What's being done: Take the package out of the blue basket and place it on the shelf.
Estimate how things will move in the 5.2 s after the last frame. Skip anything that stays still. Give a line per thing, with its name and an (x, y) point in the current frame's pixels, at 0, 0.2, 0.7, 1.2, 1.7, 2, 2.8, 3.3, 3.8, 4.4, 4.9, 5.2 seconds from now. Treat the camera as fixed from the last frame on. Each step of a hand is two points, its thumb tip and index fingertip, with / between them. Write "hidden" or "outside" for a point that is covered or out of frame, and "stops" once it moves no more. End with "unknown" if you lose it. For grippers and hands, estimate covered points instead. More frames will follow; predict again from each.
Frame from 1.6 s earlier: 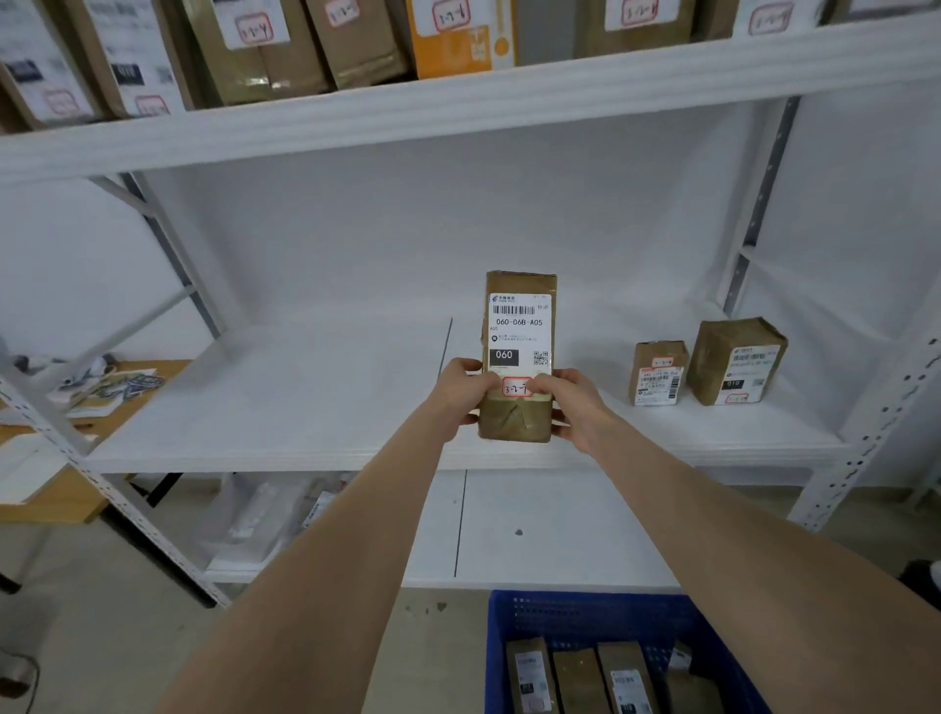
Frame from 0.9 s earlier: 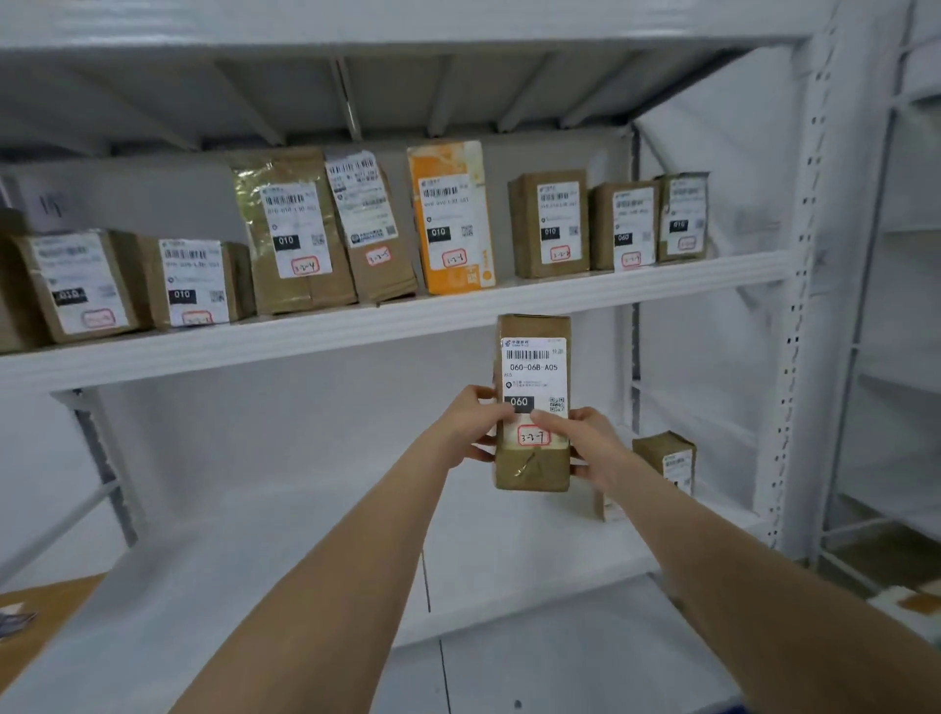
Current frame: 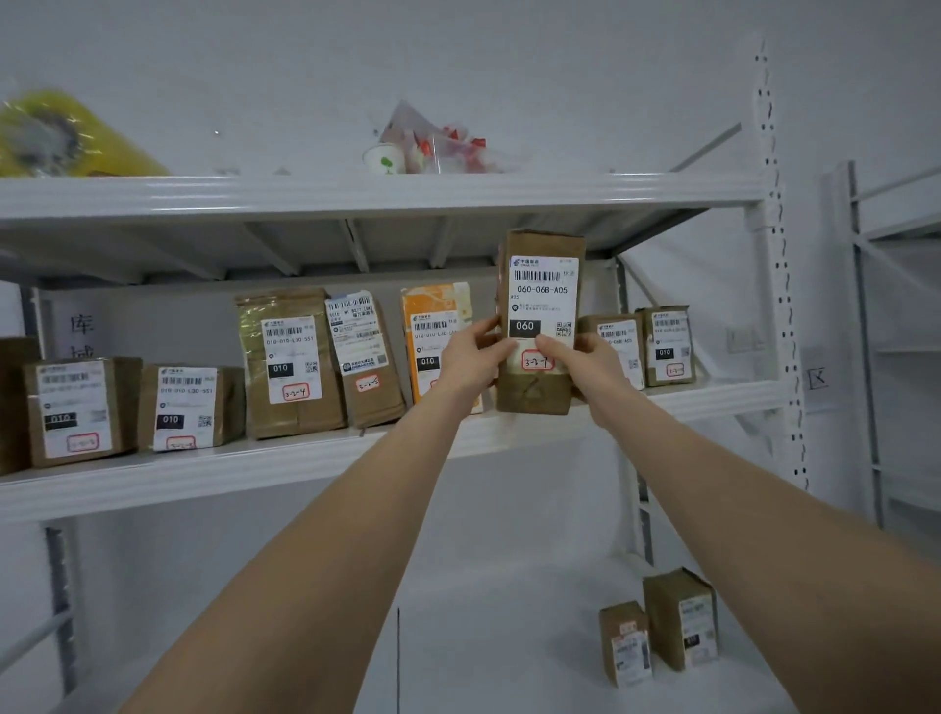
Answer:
tall taped brown package with 060 label: (538, 322) (546, 313) (527, 342) (514, 345) (514, 344) (511, 346) (513, 342) (518, 344) (518, 344) hidden hidden hidden
left hand: (512, 339)/(499, 316) (519, 332)/(502, 311) (501, 358)/(492, 345) (514, 374)/(484, 349) (489, 315)/(492, 263) (491, 317)/(492, 279) (495, 357)/(492, 321) (511, 449)/(511, 413) (532, 697)/(525, 641) outside outside outside
right hand: (534, 338)/(555, 338) (544, 328)/(555, 326) (534, 357)/(533, 352) (517, 370)/(542, 329) (506, 385)/(505, 333) (509, 387)/(505, 340) (519, 387)/(520, 346) (539, 454)/(537, 406) (578, 697)/(568, 628) outside outside outside

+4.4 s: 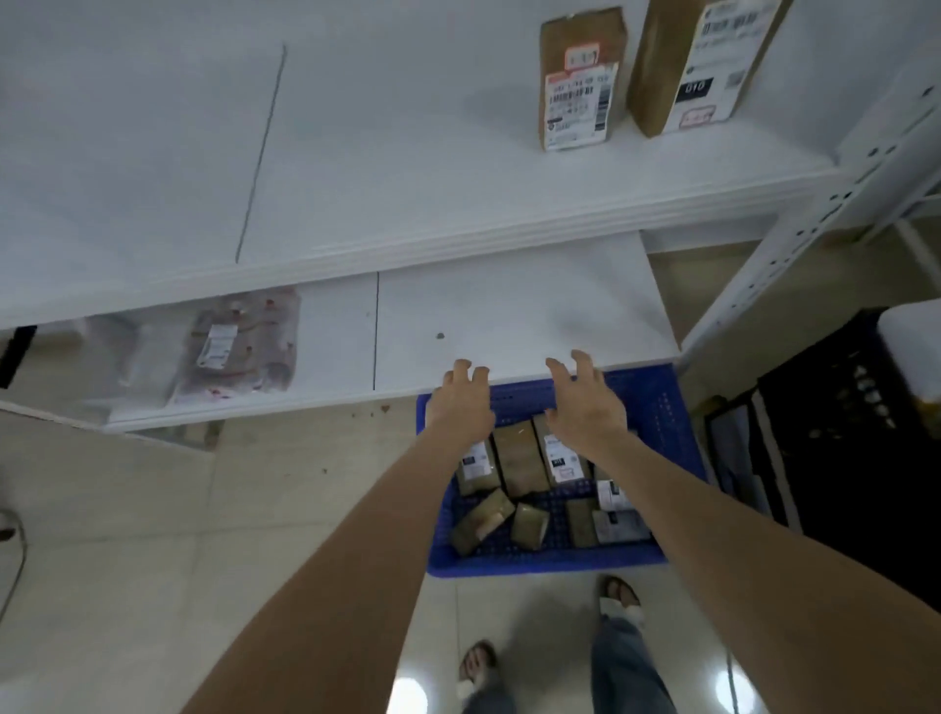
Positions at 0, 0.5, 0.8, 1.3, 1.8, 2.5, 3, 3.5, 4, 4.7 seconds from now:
flat cardboard box with 060 label at one end: (610, 489) (610, 489) (622, 461) (583, 473) (537, 442) (546, 321) (541, 322) (397, 221) (311, 221) (100, 271)
left hand: (484, 408)/(479, 366) (590, 461)/(582, 453) (605, 475)/(590, 463) (580, 466)/(570, 469) (510, 421)/(507, 412) (483, 351)/(473, 347) (484, 275)/(412, 228) (286, 203)/(289, 229) (189, 213)/(211, 224) outside
right hand: (555, 404)/(553, 356) (616, 471)/(637, 441) (613, 473)/(633, 460) (588, 468)/(600, 465) (550, 432)/(559, 424) (572, 333)/(561, 347) (515, 256)/(507, 211) (516, 213)/(505, 228) (451, 204)/(435, 209) (179, 214)/(221, 243)

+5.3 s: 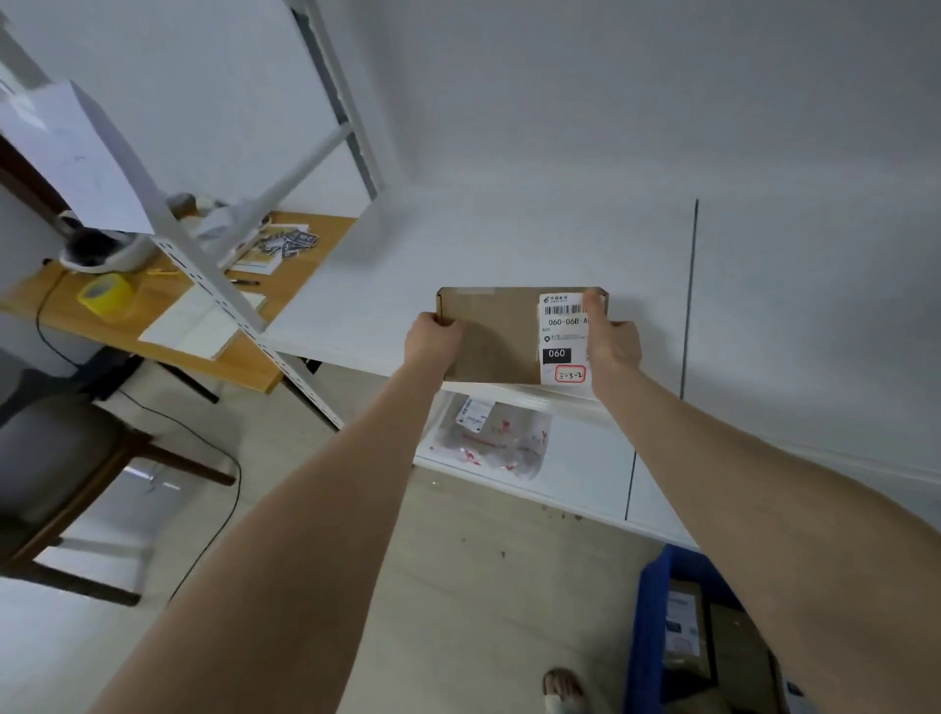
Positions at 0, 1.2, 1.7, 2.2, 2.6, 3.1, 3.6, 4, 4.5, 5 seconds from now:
flat cardboard box with 060 label at one end: (520, 337) (435, 302) (410, 274) (463, 318) (471, 331) (463, 326) (477, 316) (492, 297) (492, 296) (478, 282)
left hand: (457, 322)/(443, 322) (337, 270)/(339, 271) (287, 220)/(307, 235) (365, 275)/(372, 287) (375, 286)/(377, 283) (391, 318)/(417, 287) (401, 325)/(421, 296) (420, 297)/(442, 264) (431, 290)/(447, 253) (500, 384)/(531, 358)
right hand: (587, 284)/(582, 326) (446, 263)/(457, 302) (408, 234)/(419, 260) (469, 297)/(471, 300) (482, 312)/(514, 309) (463, 342)/(454, 311) (479, 345)/(469, 309) (494, 314)/(488, 280) (487, 311)/(485, 275) (544, 405)/(564, 360)

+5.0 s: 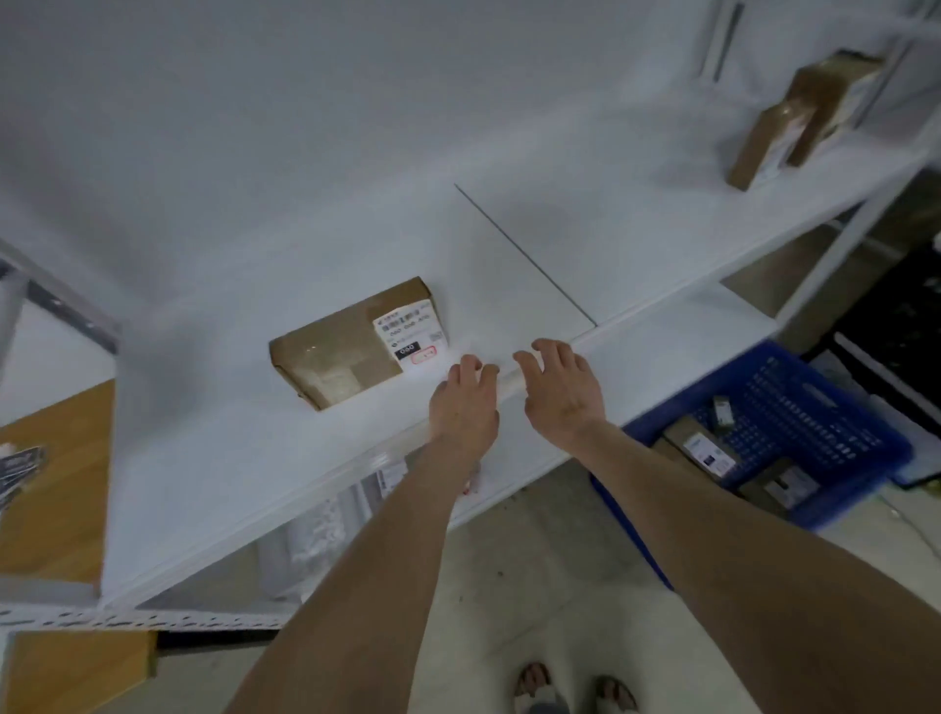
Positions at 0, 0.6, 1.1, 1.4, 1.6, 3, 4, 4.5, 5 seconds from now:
flat cardboard box with low 010 label: (701, 448) (701, 448) (701, 448) (701, 448) (701, 448) (710, 455) (770, 402) (814, 350) (851, 329)
left hand: (483, 401)/(489, 362) (714, 496)/(713, 468) (884, 527)/(854, 495) (852, 479)/(831, 457) (838, 453)/(817, 433) (729, 481)/(717, 473) (782, 415)/(754, 417) (856, 373)/(815, 368) (925, 348)/(874, 346)
right hand: (533, 389)/(520, 342) (755, 508)/(755, 469) (927, 534)/(907, 496) (897, 475)/(871, 441) (871, 444)/(850, 419) (729, 459)/(730, 460) (832, 411)/(805, 404) (899, 356)/(866, 350) outside/(904, 324)

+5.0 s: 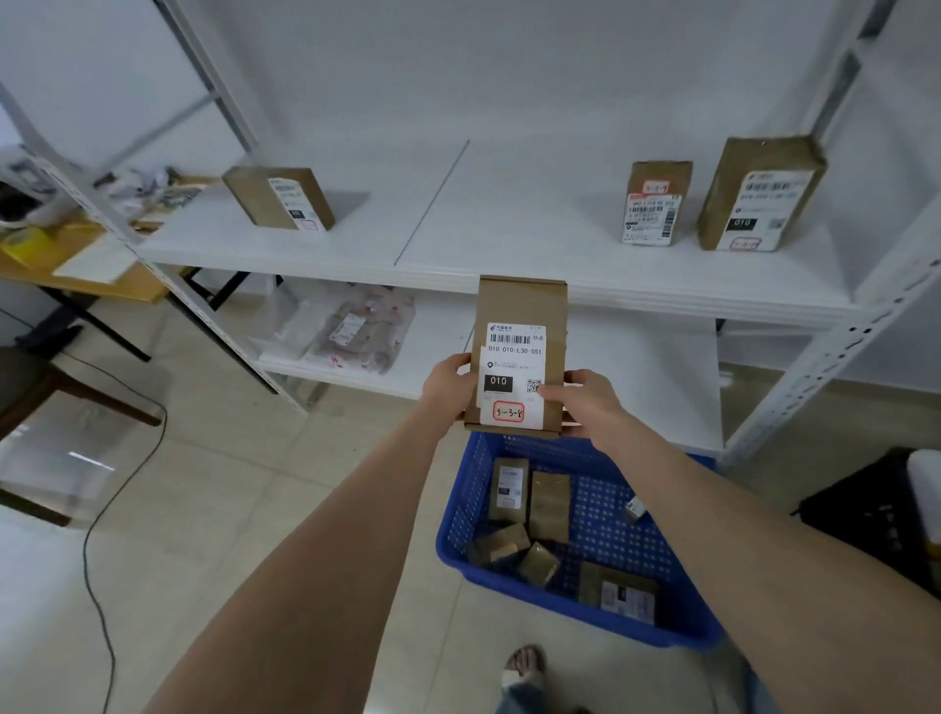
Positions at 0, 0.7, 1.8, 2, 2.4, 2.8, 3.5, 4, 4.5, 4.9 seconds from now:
flat cardboard box with low 010 label: (518, 356) (528, 286) (564, 210) (576, 216) (592, 235) (573, 236) (566, 236) (570, 230) (574, 217) (575, 218)
left hand: (478, 369)/(474, 356) (484, 292)/(478, 286) (496, 206)/(500, 192) (509, 207)/(510, 190) (519, 223)/(516, 205) (531, 176)/(536, 99) (522, 184)/(537, 132) (526, 165)/(539, 124) (531, 160)/(543, 119) (523, 142)/(540, 111)
right hand: (534, 393)/(555, 379) (534, 316)/(558, 304) (544, 212)/(574, 197) (561, 221)/(585, 200) (574, 237)/(585, 227) (563, 218)/(604, 194) (577, 181)/(573, 139) (579, 166)/(573, 127) (581, 160)/(575, 119) (583, 152)/(580, 106)

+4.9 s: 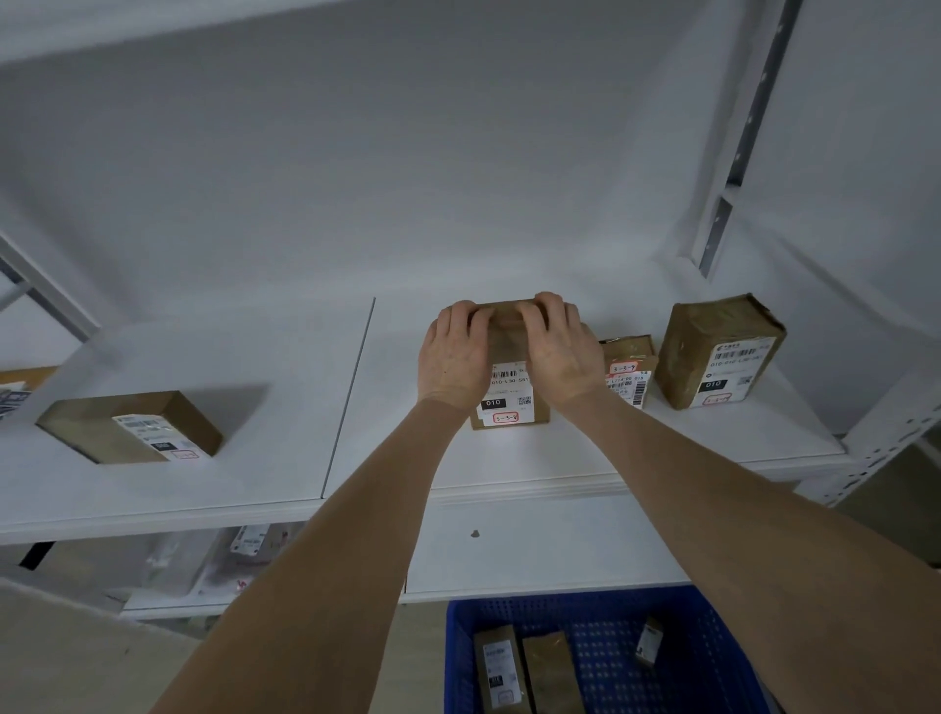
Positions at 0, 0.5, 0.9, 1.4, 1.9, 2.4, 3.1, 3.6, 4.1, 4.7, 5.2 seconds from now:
flat cardboard box with low 010 label: (509, 365) (501, 356) (500, 348) stops
flat cardboard box with high 010 label: (551, 673) (551, 673) (551, 673) (551, 673) (551, 673) (553, 681) (547, 678) (513, 652) (537, 626) (543, 599) (527, 579)
left hand: (470, 353)/(482, 315) (465, 362)/(470, 318) (445, 470)/(457, 420) (484, 668)/(480, 631) outside/(528, 699) (536, 708)/(532, 688) (528, 691)/(520, 685) (528, 656)/(518, 665) (516, 644)/(508, 625) (511, 645)/(488, 581) (479, 627)/(459, 560)
right hand: (542, 352)/(526, 304) (546, 372)/(530, 305) (531, 467)/(502, 413) (566, 648)/(550, 598) outside/(583, 681) (566, 703)/(585, 682) (546, 695)/(567, 683) (523, 682)/(531, 676) (573, 622)/(576, 610) (606, 635)/(595, 607) (594, 611)/(580, 591)

